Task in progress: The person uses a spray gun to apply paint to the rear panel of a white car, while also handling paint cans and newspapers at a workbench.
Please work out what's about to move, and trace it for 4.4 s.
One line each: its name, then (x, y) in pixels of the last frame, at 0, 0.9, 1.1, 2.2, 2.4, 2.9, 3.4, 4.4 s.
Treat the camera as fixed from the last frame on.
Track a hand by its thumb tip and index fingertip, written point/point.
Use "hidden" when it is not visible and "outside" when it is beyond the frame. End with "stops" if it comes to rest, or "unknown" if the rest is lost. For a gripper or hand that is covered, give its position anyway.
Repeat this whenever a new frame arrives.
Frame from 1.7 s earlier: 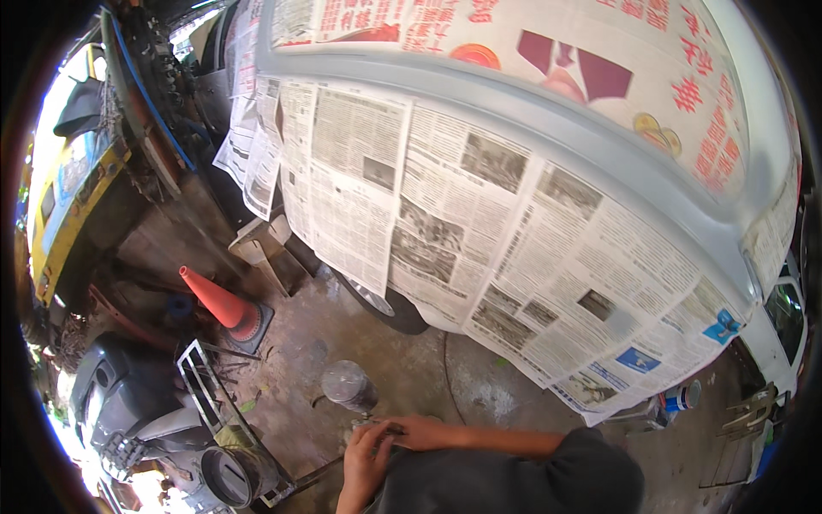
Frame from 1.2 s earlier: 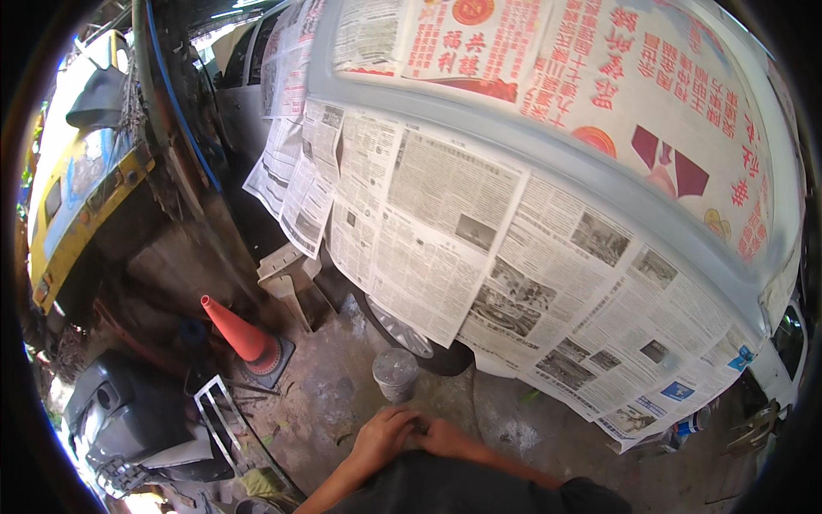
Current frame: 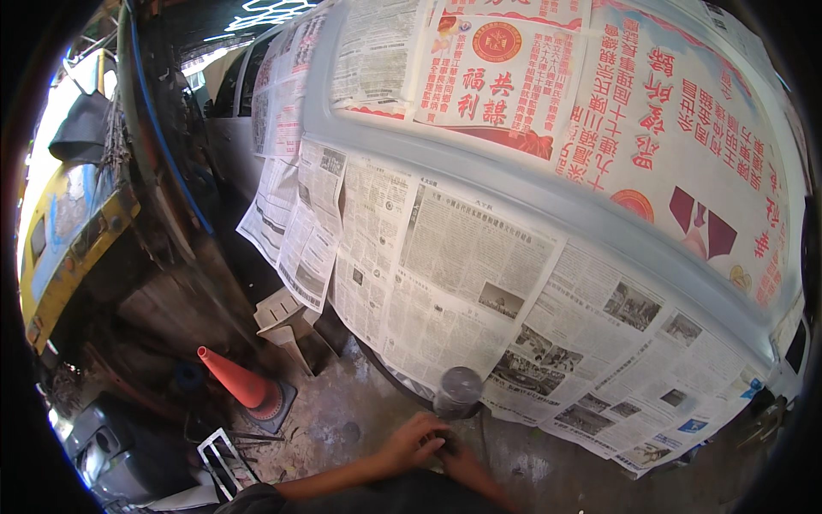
gray paint spray gun with cup: (453, 406) (715, 377) (721, 360) hidden (787, 377) hidden hidden hidden
red air hose: (485, 450) (547, 506) (544, 499) outside outside outside outside outside
round gray spray cup lid: (461, 383) (784, 349) (791, 320) hidden hidden hidden hidden hidden
left hand: (440, 440)/(445, 428) (460, 487)/(474, 486) (454, 486)/(468, 485) (453, 470)/(466, 468) (452, 472)/(465, 469) unknown
right hand: (431, 445)/(433, 432) (688, 402)/(675, 395) (696, 382)/(676, 384) (777, 397)/(759, 421) (772, 392)/(751, 418) unknown

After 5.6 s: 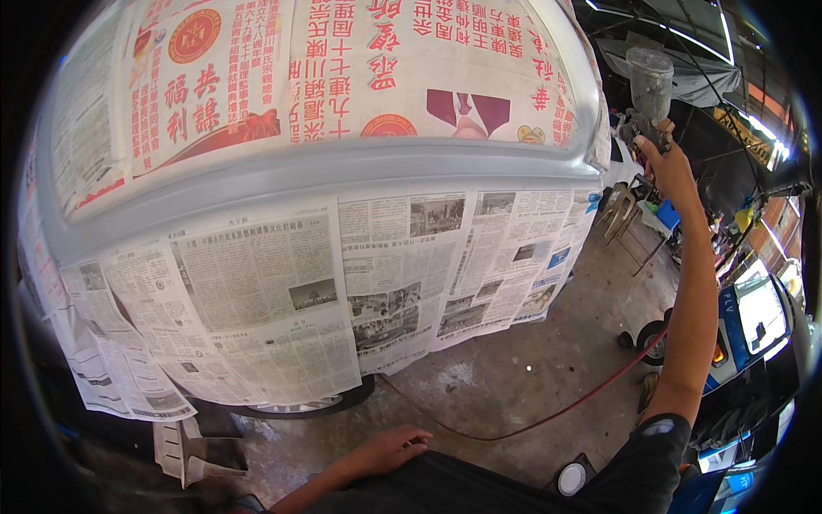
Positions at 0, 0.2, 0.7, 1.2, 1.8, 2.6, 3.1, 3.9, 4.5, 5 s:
gray paint spray gun with cup: (647, 121) (643, 129) (622, 132) (591, 117) (634, 147) (631, 65) outside outside hidden hidden
red air hose: (578, 402) (578, 407) (574, 414) (571, 406) (570, 414) (581, 356) (504, 261) (454, 277) (382, 272) (321, 260)
round gray spray cup lid: (650, 59) (646, 71) (631, 70) (599, 40) (649, 93) (672, 27) hidden hidden hidden hidden
left hand: (423, 448)/(428, 437) (423, 450)/(429, 438) (420, 451)/(426, 440) (421, 451)/(427, 440) (421, 449)/(426, 439) (479, 426)/(488, 385) (435, 430)/(449, 418) (353, 445)/(370, 433) (304, 468)/(324, 456) (271, 472)/(293, 461)
right hand: (638, 135)/(650, 151) (636, 141)/(647, 171) (623, 144)/(631, 180) (600, 134)/(605, 173) (634, 157)/(634, 187) (651, 70)/(613, 84) outside outside outside unknown

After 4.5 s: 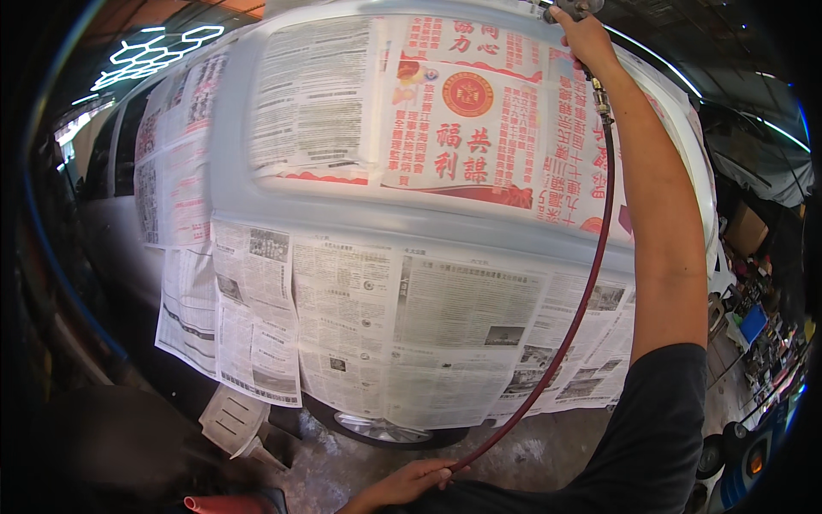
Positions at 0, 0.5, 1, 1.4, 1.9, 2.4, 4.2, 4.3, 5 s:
gray paint spray gun with cup: (573, 8) outside outside outside outside outside (539, 390) (521, 398) (387, 482)
red air hose: (574, 328) (546, 308) (509, 284) (474, 279) (535, 274) (591, 290) hidden hidden (475, 492)
round gray spray cup lid: hidden hidden hidden hidden hidden hidden (565, 342) (539, 362) (384, 447)
left hand: (449, 473)/(466, 467) (418, 471)/(438, 466) (393, 468)/(406, 470) (377, 466)/(386, 476) (396, 464)/(407, 470) (442, 460)/(454, 457) (520, 424)/(525, 385) (519, 421)/(524, 380) (396, 466)/(392, 451)
right hand: (554, 10)/(558, 18) outside/(497, 2) outside outside outside outside/(567, 21) (546, 422)/(543, 402) (519, 443)/(519, 421) (393, 508)/(385, 487)

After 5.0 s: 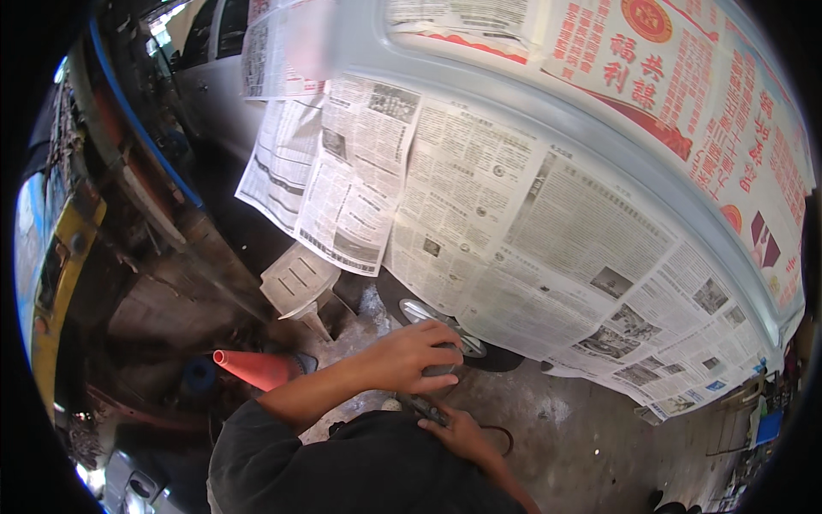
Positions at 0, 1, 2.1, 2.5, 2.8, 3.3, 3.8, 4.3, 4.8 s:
gray paint spray gun with cup: (432, 393) (441, 413) (751, 310) (729, 260) (698, 217) (630, 148) (615, 119) (715, 206) (776, 268)
red air hose: (506, 437) (493, 430) (579, 443) (572, 428) (561, 413) (540, 379) (544, 375) (570, 421) (604, 456)
round gray spray cup lid: (446, 353) (455, 373) (798, 296) (781, 234) (755, 175) (681, 87) (659, 51) (761, 153) hidden
left hand: (451, 381)/(456, 362) (452, 405)/(462, 384) (458, 450)/(478, 441) (455, 446)/(472, 438) (449, 439)/(467, 429) (433, 423)/(449, 412) (432, 420)/(448, 411) (451, 435)/(467, 428) (470, 447)/(485, 442)
right hand: (422, 423)/(423, 396) (416, 430)/(424, 410) (724, 318)/(718, 327) (702, 275)/(690, 294) (673, 238)/(664, 261) (601, 181)/(607, 201) (586, 156)/(599, 176) (690, 231)/(683, 268) (764, 280)/(748, 313)

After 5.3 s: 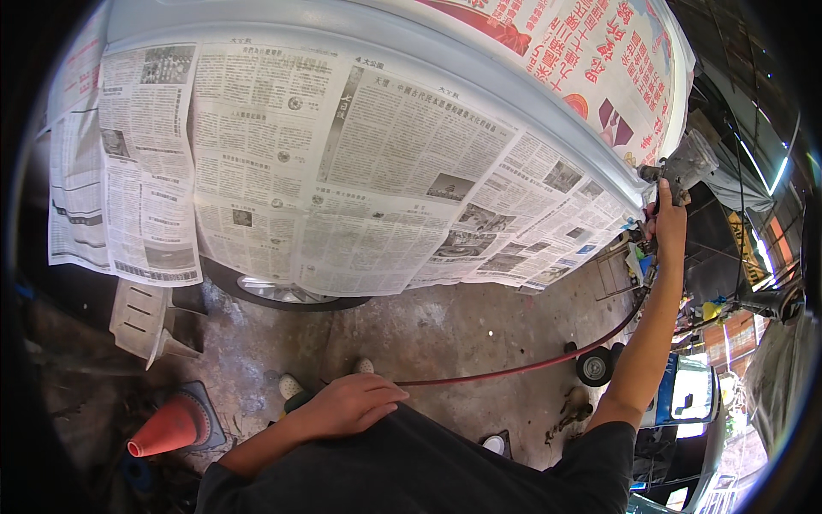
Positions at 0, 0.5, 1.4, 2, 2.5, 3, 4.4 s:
gray paint spray gun with cup: (676, 173) (659, 137) (538, 1) outside outside outside (422, 336)
red air hose: (538, 359) (552, 359) (520, 322) (482, 265) (404, 209) (413, 260) (472, 411)
round gray spray cup lid: (704, 149) (687, 106) hidden hidden hidden hidden (412, 313)
right hand: (664, 176)/(654, 207) (651, 145)/(642, 172) (537, 6)/(554, 73) outside unknown

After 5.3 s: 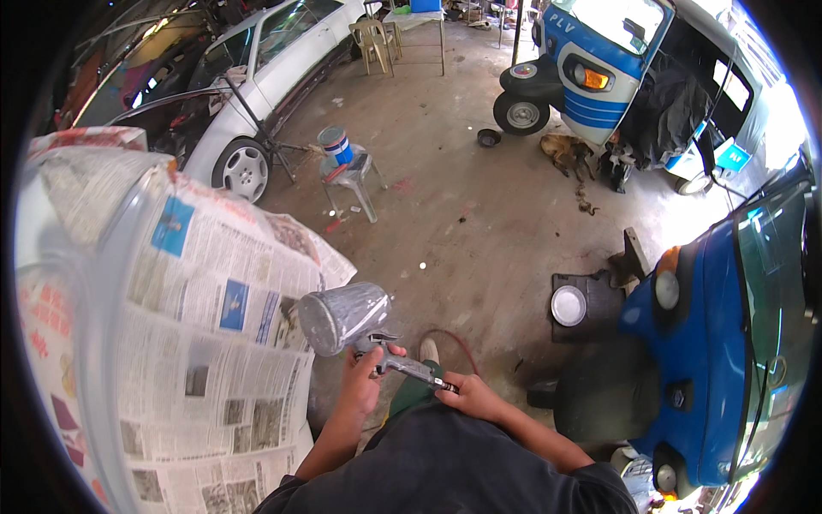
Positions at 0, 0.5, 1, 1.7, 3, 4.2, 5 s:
gray paint spray gun with cup: (363, 337) (323, 201) (367, 140) (389, 68) (458, 16) outside outside
red air hose: (457, 341) (403, 255) (403, 255) hidden hidden hidden hidden
round gray spray cup lid: (320, 324) (319, 196) (367, 146) (397, 69) (462, 1) outside outside
left hand: (378, 349)/(381, 340) (335, 203)/(329, 199) (364, 138)/(362, 140) (392, 68)/(382, 68) (457, 15)/(454, 18) outside outside
right hand: (437, 393)/(442, 390) (386, 241)/(383, 229) (518, 274)/(520, 279) (451, 83)/(453, 85) (461, 2)/outside outside outside

